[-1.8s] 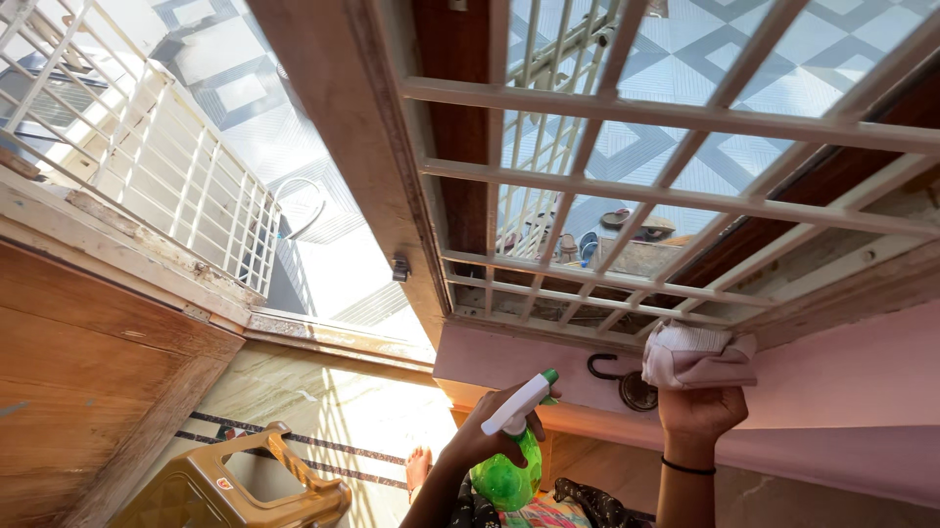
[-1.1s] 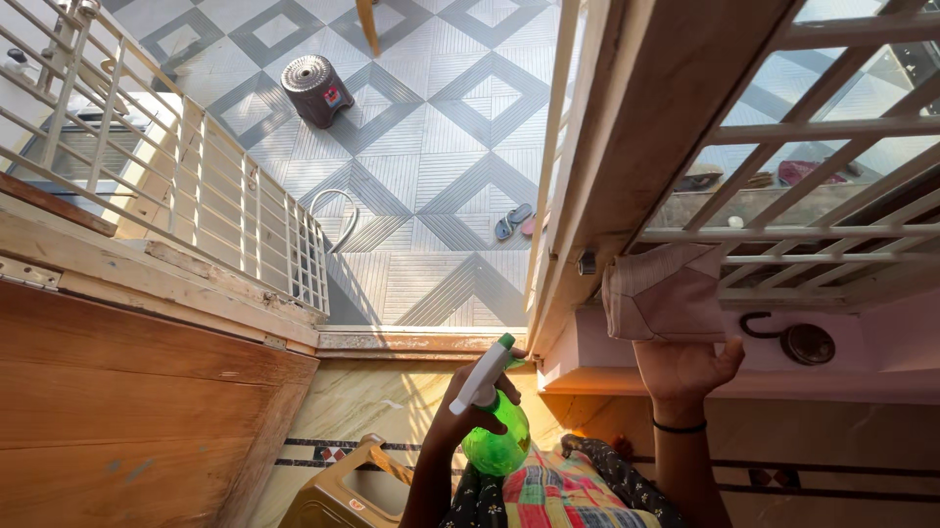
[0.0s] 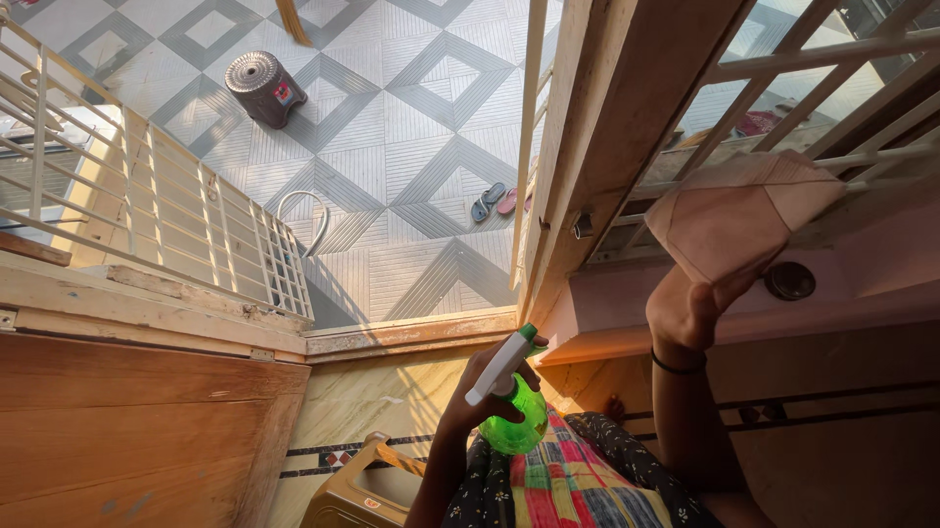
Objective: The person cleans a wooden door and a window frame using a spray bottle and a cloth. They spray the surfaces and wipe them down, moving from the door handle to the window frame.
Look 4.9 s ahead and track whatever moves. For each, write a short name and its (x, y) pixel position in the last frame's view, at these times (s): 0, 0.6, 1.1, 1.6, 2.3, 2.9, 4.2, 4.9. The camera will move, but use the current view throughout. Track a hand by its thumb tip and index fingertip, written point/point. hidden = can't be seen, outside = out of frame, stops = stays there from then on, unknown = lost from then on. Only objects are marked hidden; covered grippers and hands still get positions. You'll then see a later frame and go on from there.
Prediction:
green spray bottle: (510, 400) (504, 394) (517, 382) (533, 371) (512, 410) (504, 425) (531, 383) (526, 399)
folded pale pink cloth: (739, 213) (563, 192) outside (597, 15) (568, 44) hidden hidden (570, 224)
left hand: (519, 423)/(542, 342) (508, 419)/(532, 337) (518, 409)/(554, 328) (535, 401)/(573, 319) (520, 437)/(547, 353) (511, 452)/(525, 364) (531, 410)/(572, 334) (508, 420)/(518, 397)
right hand: (692, 284)/(747, 213) (546, 244)/(531, 194) (593, 80)/(581, 31) unknown

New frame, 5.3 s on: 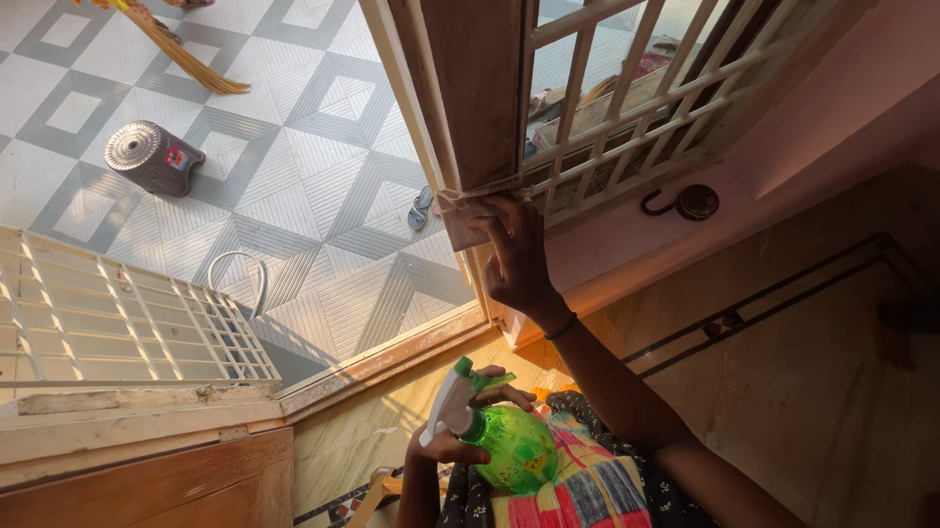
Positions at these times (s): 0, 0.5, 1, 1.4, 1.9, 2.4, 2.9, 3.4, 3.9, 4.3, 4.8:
green spray bottle: (498, 437) (492, 414) (449, 382) (450, 373) (445, 375) (449, 376) (464, 388) (480, 385) (475, 379) (482, 388) (477, 401)
folded pale pink cloth: (477, 214) (478, 215) (479, 216) (475, 145) (454, 38) (470, 66) (583, 225) (545, 267) (545, 270) (546, 286) (550, 282)
left hand: (484, 456)/(504, 366) (485, 412)/(487, 337) (452, 382)/(432, 307) (456, 380)/(436, 296) (458, 385)/(437, 301) (461, 385)/(442, 300) (461, 392)/(444, 316) (487, 391)/(472, 320) (484, 383)/(469, 315) (490, 392)/(477, 323) (488, 404)/(471, 335)
right hand: (500, 256)/(475, 222) (502, 256)/(476, 227) (504, 244)/(488, 196) (489, 193)/(490, 130) (440, 118)/(469, 6) (450, 90)/(478, 37) (578, 221)/(588, 220) (559, 291)/(546, 258) (561, 302)/(552, 287) (565, 287)/(564, 279) (597, 299)/(594, 285)

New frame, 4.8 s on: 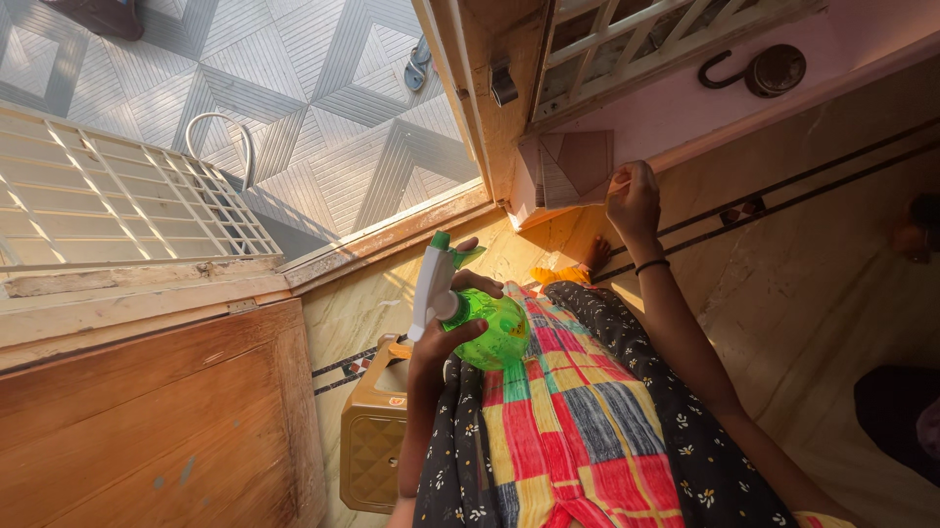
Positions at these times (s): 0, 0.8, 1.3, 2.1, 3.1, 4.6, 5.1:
green spray bottle: (476, 318) (472, 316) (475, 312) (474, 304) (581, 250) outside outside
folded pale pink cloth: (568, 167) (572, 168) (616, 152) (595, 138) (636, 179) outside hidden
left hand: (488, 325)/(472, 241) (482, 326)/(467, 239) (484, 318)/(472, 234) (482, 311)/(472, 231) (592, 254)/(596, 191) outside outside
right hand: (621, 189)/(620, 173) (600, 182)/(616, 182) (653, 151)/(655, 150) (559, 184)/(575, 142) (669, 181)/(659, 165) outside unknown

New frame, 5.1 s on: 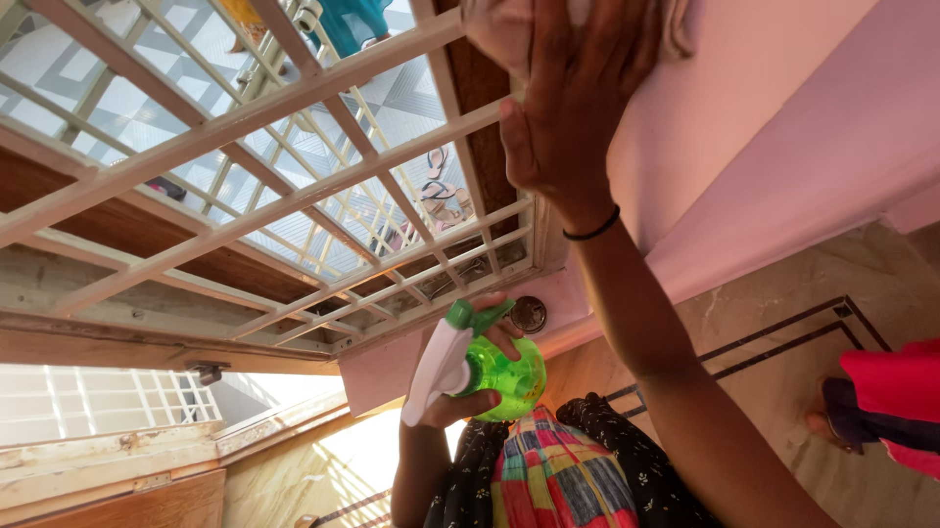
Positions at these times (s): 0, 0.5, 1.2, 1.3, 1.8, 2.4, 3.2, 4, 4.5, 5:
green spray bottle: (489, 375) (508, 400) (490, 429) (479, 439) (387, 468) (384, 414) (477, 360) (493, 360) (498, 346) (491, 326)
folded pale pink cloth: (543, 29) (541, 164) (551, 181) (551, 181) (530, 198) (526, 204) hidden (563, 184) (552, 24) (583, 56)
left hand: (500, 399)/(500, 297) (504, 410)/(514, 314) (492, 460)/(553, 396) (484, 469)/(548, 402) (392, 500)/(452, 433) (392, 438)/(421, 379) (493, 379)/(511, 287) (505, 377)/(514, 283) (515, 361)/(524, 294) (505, 341)/(515, 278)
right hand: (508, 88)/outside (506, 221)/(535, 165) (516, 241)/(542, 179) (507, 245)/(542, 180) (503, 241)/(539, 184) (505, 256)/(564, 194) (516, 70)/outside (528, 236)/(572, 178) (536, 62)/outside (517, 142)/(583, 49)

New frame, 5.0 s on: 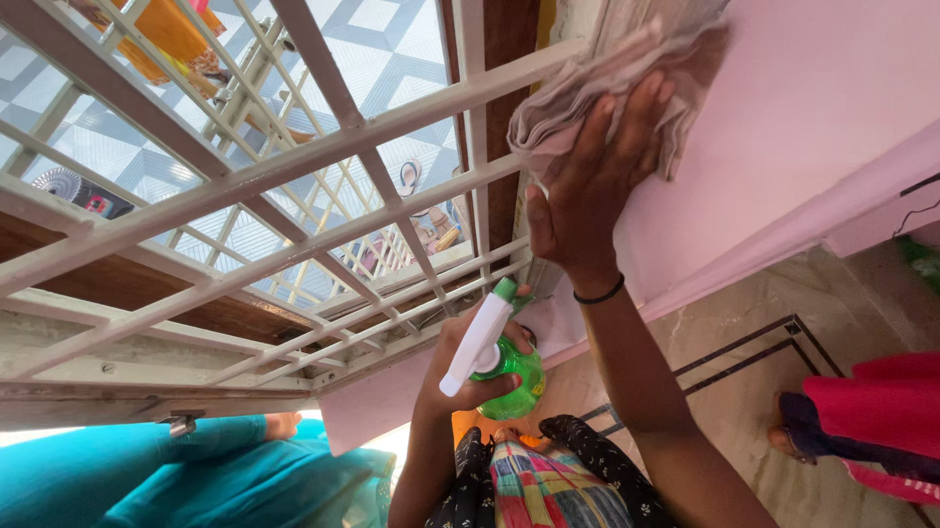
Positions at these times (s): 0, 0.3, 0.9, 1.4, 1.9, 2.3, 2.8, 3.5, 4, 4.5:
green spray bottle: (502, 367) (505, 377) (472, 419) outside outside outside outside outside outside outside
folded pale pink cloth: (609, 106) (588, 165) (570, 217) (514, 337) (352, 460) (378, 486) (333, 417) (131, 373) (75, 344) hidden
left hand: (518, 384)/(525, 316) (522, 395)/(532, 341) (488, 433)/(491, 342) outside/(337, 452) outside outside outside outside outside outside
right hand: (537, 184)/(610, 99) (534, 212)/(587, 161) (537, 244)/(574, 212) (535, 328)/(535, 332) (358, 435)/(361, 426) (362, 463)/(374, 450) (346, 421)/(354, 407) (125, 424)/(79, 407) (91, 404)/(37, 368) unknown

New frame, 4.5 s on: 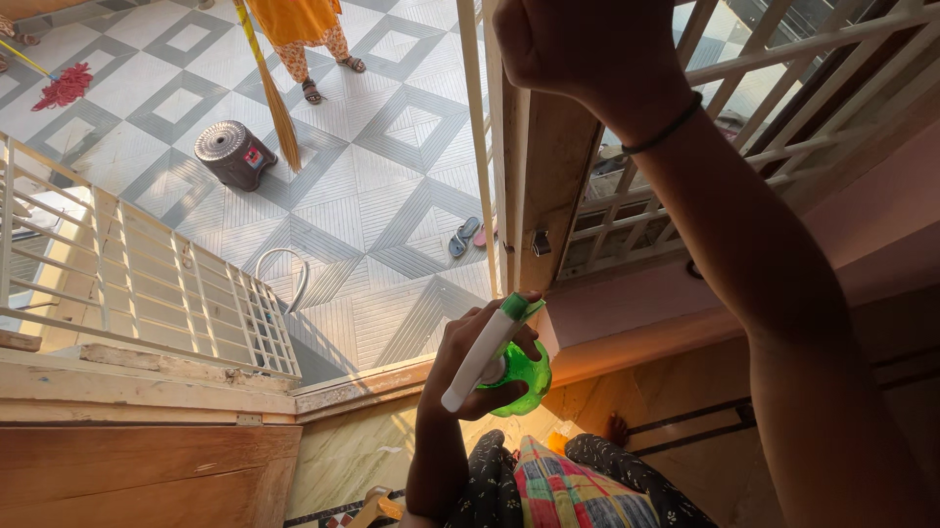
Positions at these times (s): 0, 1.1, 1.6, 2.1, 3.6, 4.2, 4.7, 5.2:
green spray bottle: (508, 370) (503, 383) (494, 375) (488, 365) (486, 379) (489, 393) (483, 392) (483, 379)
folded pale pink cloth: hidden (524, 203) (544, 38) hidden hidden (506, 180) (501, 177) (497, 174)
left hand: (528, 390)/(535, 295) (523, 405)/(531, 308) (512, 394)/(518, 302) (506, 383)/(512, 291) (503, 396)/(509, 307) (506, 410)/(513, 318) (505, 411)/(506, 318) (499, 400)/(503, 309)

